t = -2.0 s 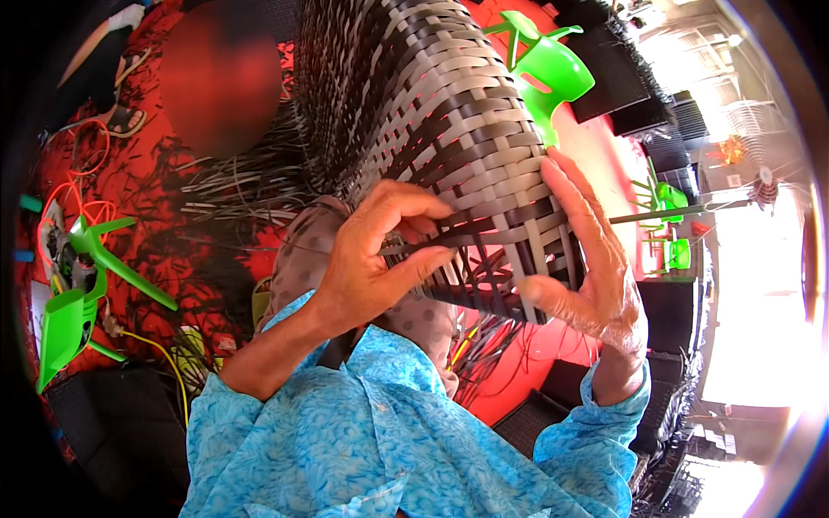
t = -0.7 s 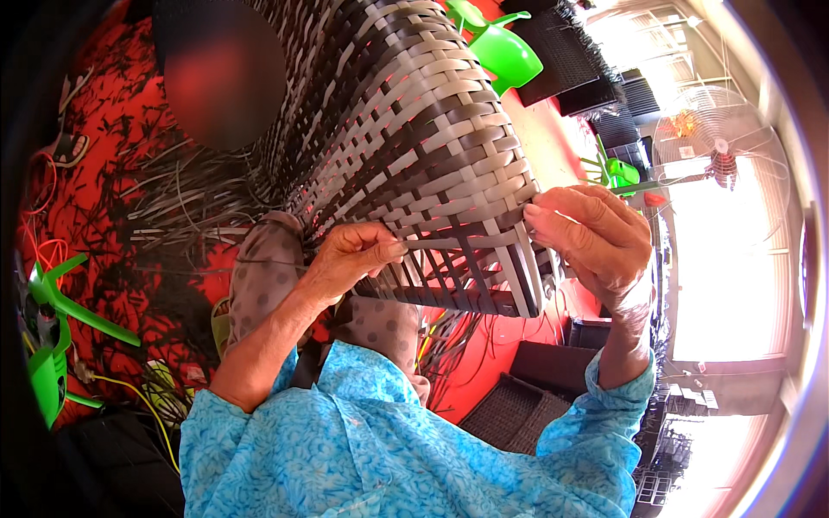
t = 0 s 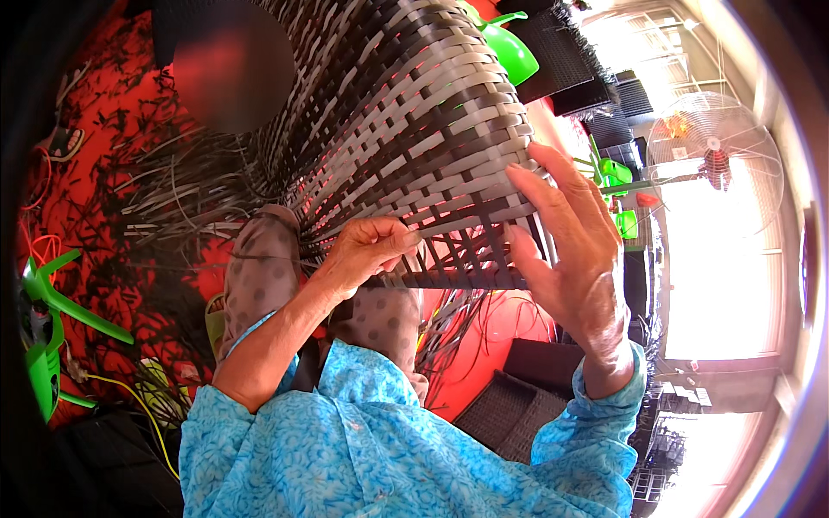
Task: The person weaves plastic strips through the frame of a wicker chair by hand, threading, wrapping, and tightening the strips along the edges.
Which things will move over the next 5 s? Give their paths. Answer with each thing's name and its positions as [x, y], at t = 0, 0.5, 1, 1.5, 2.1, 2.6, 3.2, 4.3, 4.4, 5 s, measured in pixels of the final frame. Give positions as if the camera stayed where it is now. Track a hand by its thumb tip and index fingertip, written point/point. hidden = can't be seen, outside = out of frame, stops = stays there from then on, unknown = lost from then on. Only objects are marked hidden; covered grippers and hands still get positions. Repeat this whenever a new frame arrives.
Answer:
woven wicker chair: [408, 136] [394, 146] [400, 137] [397, 135] [378, 148] stops
long gray plastic strip: [440, 229] [443, 225] [336, 247] [235, 261] [269, 286] [319, 273] [458, 413] [451, 396] stops
left hand: [414, 231]/[411, 251] [426, 224]/[422, 246] [287, 263]/[287, 251] [79, 317]/[75, 296] [380, 363]/[396, 354] [447, 369]/[476, 366] [435, 277]/[433, 233] [441, 253]/[443, 243] [443, 254]/[444, 244] [453, 254]/[453, 229]
right hand: [521, 232]/[518, 174] [530, 216]/[514, 175] [407, 261]/[382, 234] [385, 260]/[370, 230] [430, 276]/[388, 257] [673, 288]/[650, 265] [537, 325]/[540, 317] [501, 256]/[512, 266] [498, 253]/[511, 262] [497, 245]/[507, 252]

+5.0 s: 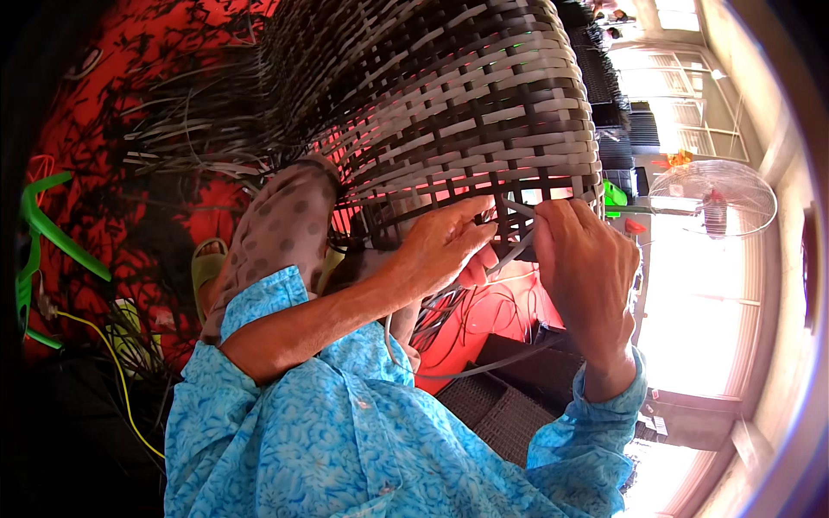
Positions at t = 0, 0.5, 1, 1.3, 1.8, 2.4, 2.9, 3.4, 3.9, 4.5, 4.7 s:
woven wicker chair: [440, 106] [440, 115] [426, 108] [422, 113] [419, 114] [410, 109] [392, 112] [402, 111] stops
long gray plastic strip: [477, 370] [472, 371] [462, 380] [452, 379] [448, 379] [444, 380] [430, 365] [425, 351] [422, 306] [396, 297] [392, 296]
left hand: [493, 226]/[489, 205] [495, 219]/[492, 199] [463, 222]/[460, 226] [450, 226]/[451, 228] [458, 217]/[472, 210] [457, 215]/[468, 201] [412, 222]/[411, 227] [398, 213]/[411, 215] [430, 217]/[438, 211] [387, 228]/[390, 232] [381, 213]/[393, 217]
right hand: [548, 222]/[556, 229] [539, 223]/[543, 227] [512, 224]/[508, 202] [489, 235]/[487, 226] [467, 219]/[477, 215] [469, 216]/[480, 218] [463, 191]/[462, 188] [437, 219]/[435, 207] [446, 220]/[440, 210] [417, 225]/[420, 223] [412, 221]/[420, 217]

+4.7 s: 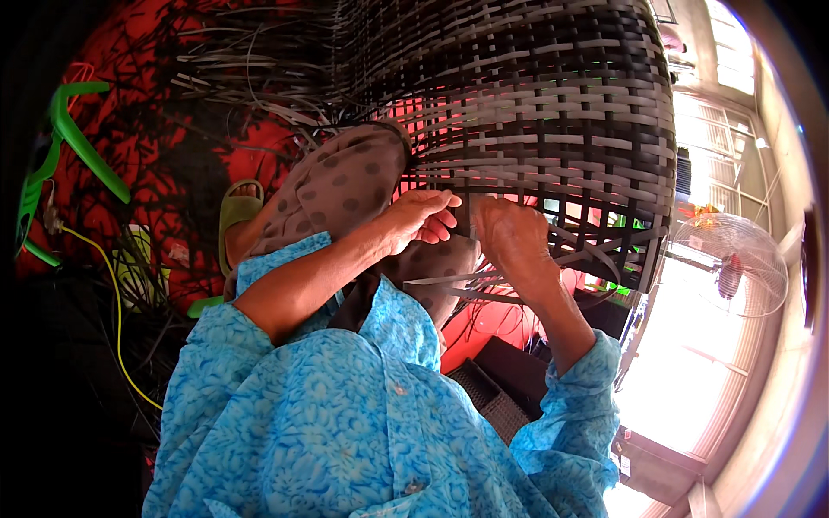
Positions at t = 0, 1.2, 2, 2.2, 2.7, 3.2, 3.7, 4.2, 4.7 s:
woven wicker chair: [505, 106] [543, 135] [589, 142] [588, 138] [624, 125] [608, 130] [579, 124] [545, 128] [537, 88]
long gray plastic strip: [460, 280] [257, 167] [375, 155] [356, 164] [433, 150] stops
left hand: [451, 194]/[459, 202] [87, 182]/[85, 179] [290, 133]/[293, 129] [270, 145]/[275, 135] [619, 240]/[648, 203] [581, 228]/[619, 178] [539, 212]/[591, 165] [429, 190]/[444, 151] [364, 169]/[366, 159]
right hand: [483, 210]/[491, 209] [686, 245]/[679, 203] [654, 256]/[665, 224] [652, 257]/[664, 224] [657, 243]/[664, 198] [660, 237]/[665, 192] [662, 234]/[668, 189] [666, 231]/[668, 189] [674, 241]/[661, 184]

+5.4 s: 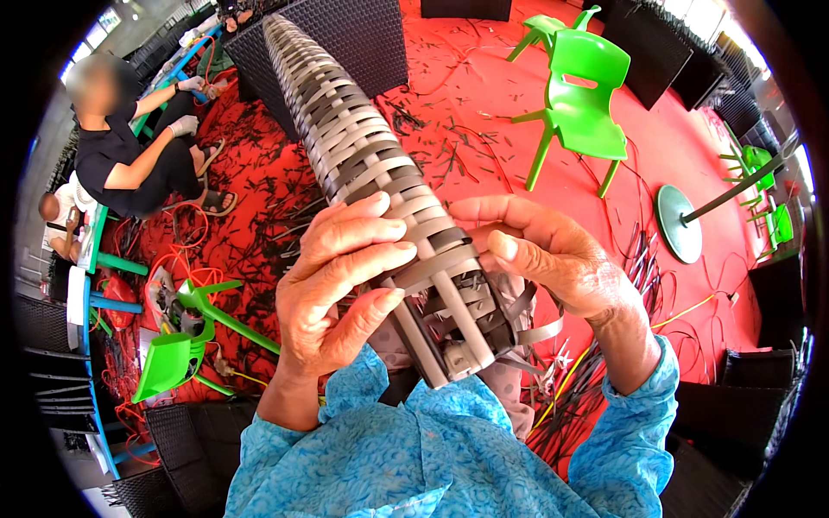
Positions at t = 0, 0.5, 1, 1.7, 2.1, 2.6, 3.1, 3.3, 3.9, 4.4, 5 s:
woven wicker chair: [369, 175] [377, 179] [397, 197] [381, 199] [378, 198] [364, 203] [329, 155] [312, 143] [348, 198] [338, 198] [315, 205]
long gray plastic strip: [434, 265] [466, 292] [408, 296] [403, 298] [426, 303] [498, 263] [410, 160] [377, 173] [335, 179] [336, 196] [306, 224]
left hand: [402, 293]/[402, 246] [397, 324]/[391, 280] [383, 352]/[367, 300] [396, 359]/[375, 306] [396, 365]/[382, 315] [400, 352]/[387, 312] [378, 307]/[353, 251] [392, 351]/[389, 291] [364, 321]/[365, 312] [348, 341]/[351, 328] [297, 352]/[326, 357]
right hand: [493, 243]/[458, 211] [479, 295]/[475, 272] [436, 303]/[415, 296] [428, 307]/[414, 290] [446, 311]/[451, 283] [485, 276]/[469, 261] [348, 288]/[354, 262] [328, 320]/[321, 284] [432, 261]/[409, 300] [420, 267]/[379, 310] [381, 262]/[377, 316]

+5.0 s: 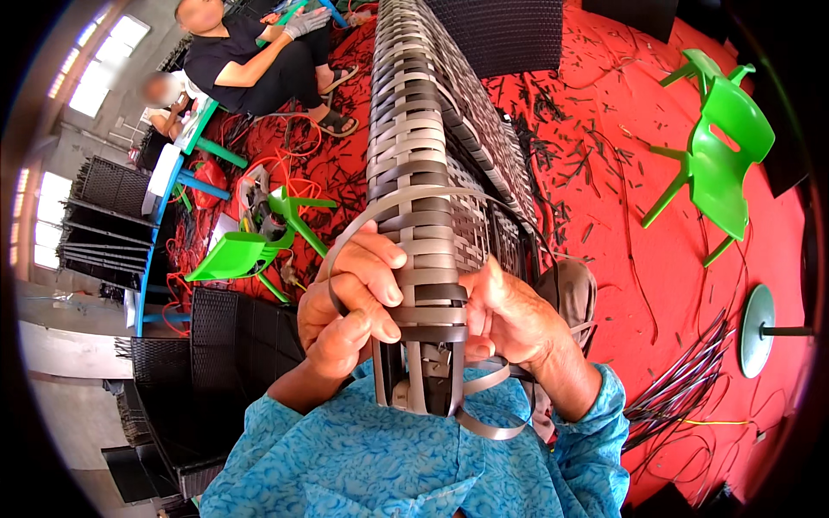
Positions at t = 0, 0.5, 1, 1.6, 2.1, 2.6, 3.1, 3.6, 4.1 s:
woven wicker chair: [430, 175] [407, 183] [396, 183] [373, 188] [382, 206] [376, 206] [394, 193] [392, 181] [375, 201]
long gray plastic strip: [414, 192] [406, 202] [405, 211] [398, 246] [421, 316] [397, 294] [330, 178] [346, 192] [415, 235]
left hand: [357, 319]/[384, 330] [361, 332]/[381, 339] [371, 333]/[391, 335] [381, 341]/[386, 329] [391, 356]/[387, 346] [364, 356]/[355, 328] [312, 296]/[341, 275] [309, 321]/[341, 300] [313, 324]/[337, 319]
right hand: [478, 260]/[451, 309] [437, 280]/[410, 297] [476, 272]/[433, 288] [437, 294]/[419, 281] [453, 298]/[426, 280] [497, 293]/[457, 270] [475, 302]/[437, 277] [468, 293]/[440, 286] [676, 222]/[626, 183]

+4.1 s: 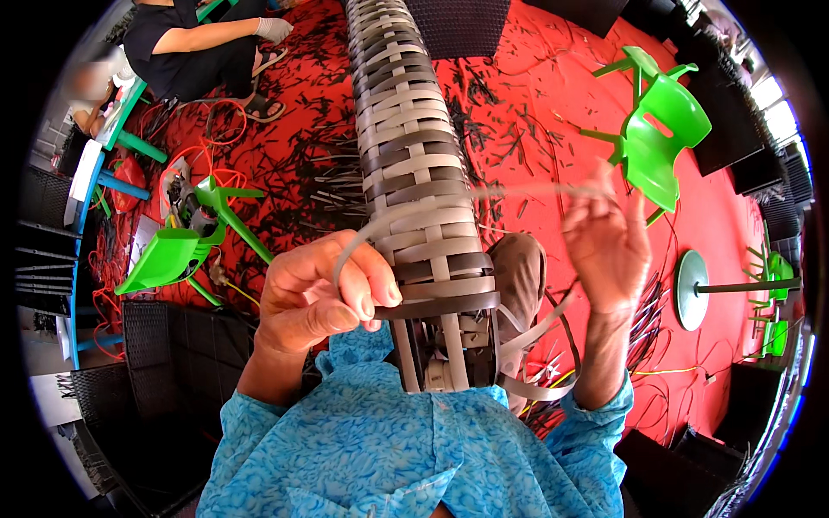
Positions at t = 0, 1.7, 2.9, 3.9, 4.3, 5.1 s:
woven wicker chair: [412, 162] [412, 162] [426, 168] [429, 170] [430, 171] [435, 175]
long gray plastic strip: [434, 203] [582, 215] [554, 294] [526, 286] [510, 294] [524, 289]
left hand: [340, 316]/[359, 306] [358, 234]/[369, 208] [440, 323]/[436, 297] [443, 334]/[438, 290] [428, 332]/[420, 296] [251, 217]/[260, 196]
right hand: [649, 196]/[607, 162] [602, 323]/[604, 312] [625, 287]/[632, 297] [561, 267]/[556, 270] [544, 282]/[537, 271] [625, 293]/[628, 268]

